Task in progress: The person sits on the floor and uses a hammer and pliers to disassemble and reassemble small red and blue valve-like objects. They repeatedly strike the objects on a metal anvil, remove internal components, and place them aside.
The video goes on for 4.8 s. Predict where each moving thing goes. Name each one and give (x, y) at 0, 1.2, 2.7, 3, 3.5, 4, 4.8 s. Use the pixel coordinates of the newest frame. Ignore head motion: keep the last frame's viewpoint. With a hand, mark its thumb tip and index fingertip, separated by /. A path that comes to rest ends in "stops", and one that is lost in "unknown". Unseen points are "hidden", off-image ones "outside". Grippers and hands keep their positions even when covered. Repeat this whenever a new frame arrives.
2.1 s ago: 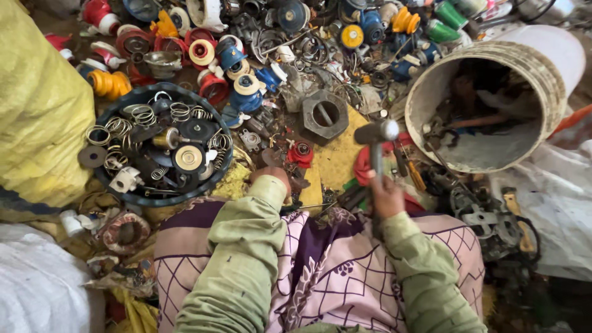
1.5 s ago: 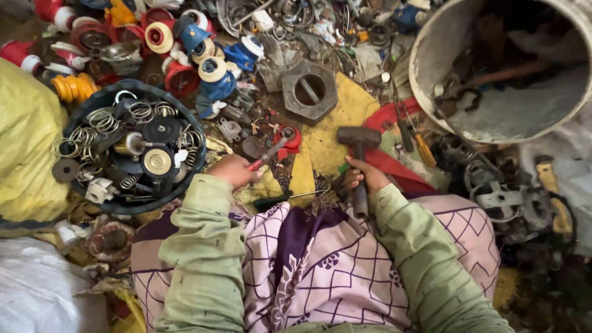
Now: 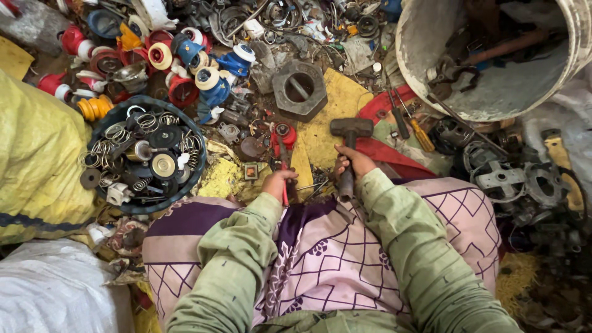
steel hammer: (350, 148) (350, 147) (348, 148) (337, 121) (301, 130) (352, 109) (346, 138)
red-handled pliers: (283, 166) (280, 155) (287, 143) (291, 137) (292, 144) (280, 147) (127, 188)
red valve body: (284, 136) (284, 134) (291, 127) (294, 124) (291, 135) (282, 139) (106, 153)
small white plastic insert: hidden (275, 116) (292, 109) (294, 108) (292, 115) (291, 122) (291, 122)
left hand: (297, 168)/(296, 170) (291, 151)/(294, 151) (291, 167)/(279, 157) (285, 161)/(281, 155) (291, 165)/(285, 162) (276, 164)/(273, 161) (154, 199)/(159, 205)
right hand: (335, 141)/(341, 150) (335, 141)/(344, 152) (340, 144)/(348, 152) (348, 148)/(351, 150) (315, 145)/(331, 141) (356, 137)/(365, 142) (332, 139)/(353, 117)

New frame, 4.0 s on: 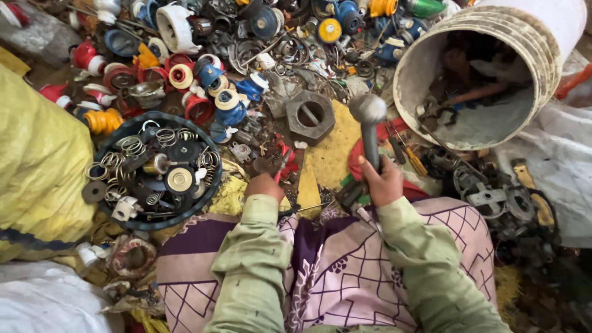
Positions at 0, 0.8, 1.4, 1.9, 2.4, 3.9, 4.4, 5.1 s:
steel hammer: (369, 132) (353, 159) (336, 169) stops
red-handled pliers: (280, 170) (150, 205) outside (233, 200) (297, 213) stops
red valve body: (287, 161) (142, 146) outside hidden hidden hidden hidden hidden
small white plastic insert: (301, 144) (301, 144) (301, 144) (301, 144) (301, 144) (301, 144) (301, 144) (287, 137)
red valve fragment: hidden (287, 168) (287, 168) (287, 168) (287, 168) (357, 183) (354, 185) hidden
left hand: (275, 187)/(271, 184) (172, 213)/(171, 220) outside (247, 208)/(232, 204) (276, 184)/(267, 183) (291, 169)/(283, 162) (299, 176)/(297, 156) (282, 139)/(277, 127)
right hand: (359, 161)/(365, 166) (332, 163)/(349, 145) (350, 158)/(371, 142) (348, 161)/(369, 145) (342, 152)/(350, 143) (359, 160)/(340, 168) (364, 159)/(339, 169) (343, 218)/(347, 214)

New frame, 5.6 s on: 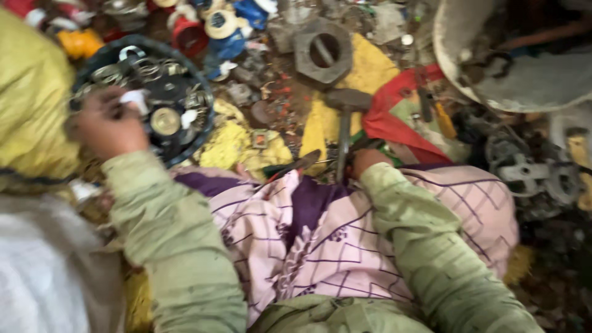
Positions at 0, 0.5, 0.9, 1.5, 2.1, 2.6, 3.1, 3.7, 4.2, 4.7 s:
small white plastic insert: (134, 100) (156, 114) stops
red valve fragment: hidden hidden hidden (388, 109) (356, 125) (283, 107) hidden hidden hidden hidden
left hand: (134, 101)/(119, 85) (109, 89)/(86, 74) (112, 89)/(99, 73) (150, 89)/(129, 62) (275, 96)/(291, 106) (279, 105)/(279, 91) unknown
right hand: (347, 168)/(354, 158) (358, 170)/(366, 166) (357, 175)/(367, 169) (393, 122)/(384, 107) (392, 100)/(348, 98) (368, 107)/(348, 114) (359, 106)/(344, 113) (348, 114)/(336, 122) (342, 126)/(328, 134) (340, 127)/(328, 136)

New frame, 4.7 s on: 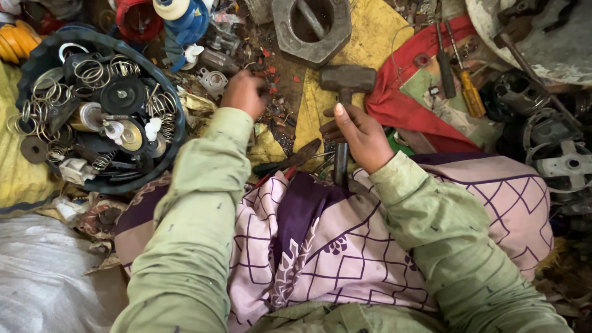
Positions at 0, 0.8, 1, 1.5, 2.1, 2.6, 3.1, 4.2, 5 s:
left hand: (262, 92)/(265, 82) (275, 101)/(275, 93) (271, 87)/(266, 80) (270, 83)/(273, 76) (293, 83)/(290, 76) (294, 98)/(284, 85) (269, 55)/(261, 52) (246, 36)/(244, 36) (252, 42)/(255, 38)
right hand: (340, 109)/(328, 117) (336, 113)/(324, 121) (335, 114)/(323, 121) (335, 114)/(323, 123) (334, 116)/(324, 123) (336, 117)/(326, 124) (337, 119)/(326, 125) (335, 121)/(327, 126) (333, 124)/(329, 130)

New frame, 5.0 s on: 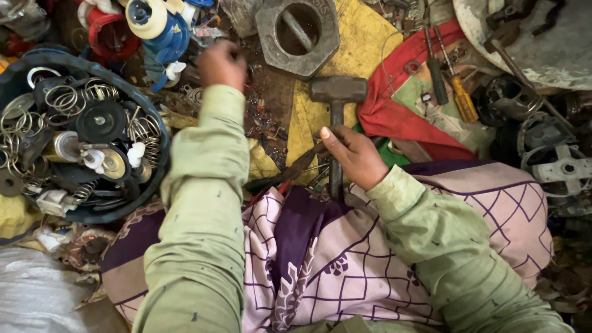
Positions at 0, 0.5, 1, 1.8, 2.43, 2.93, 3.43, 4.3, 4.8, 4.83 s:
handful of small scrap chips: hidden hidden (235, 70) hidden hidden hidden (262, 109) outside hidden hidden
left hand: (236, 51)/(239, 47) (236, 81)/(234, 76) (231, 60)/(229, 65) (259, 100)/(252, 94) (258, 127)/(251, 114) (264, 99)/(264, 97) (278, 114)/(277, 106) outside unknown
right hand: (325, 135)/(321, 140) (320, 135)/(319, 139) (317, 136)/(318, 137) (314, 138)/(317, 138) (310, 139)/(314, 136) (305, 137)/(311, 136) (304, 134)/(311, 132) (320, 98)/(333, 98) (327, 96)/(336, 95) (327, 97)/(337, 93)

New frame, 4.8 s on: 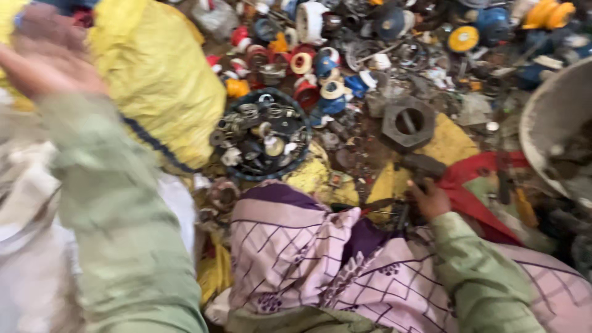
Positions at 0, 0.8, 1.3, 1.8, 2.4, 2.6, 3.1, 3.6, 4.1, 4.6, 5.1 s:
blue valve with cream cap: (332, 97) (332, 97) (336, 98) (388, 151) (414, 175) (414, 175) (386, 156) (397, 178) (379, 111) (385, 130) (391, 136)
left hand: (13, 38)/(37, 17) (272, 113)/(287, 109) (286, 110)/(302, 108) (398, 180)/(393, 123) (404, 211)/(409, 154) (407, 211)/(407, 159) (365, 156)/(384, 166) (387, 194)/(382, 180) (380, 143)/(365, 119) (385, 149)/(372, 133) (398, 155)/(377, 139)
right hand: (407, 181)/(416, 183) (408, 169)/(417, 164) (338, 107)/(359, 81) (428, 157)/(429, 157) (421, 194)/(400, 204) (407, 202)/(395, 208) (423, 177)/(408, 187) (409, 182)/(406, 181) (430, 179)/(431, 188) (389, 216)/(409, 225) (412, 192)/(410, 198)

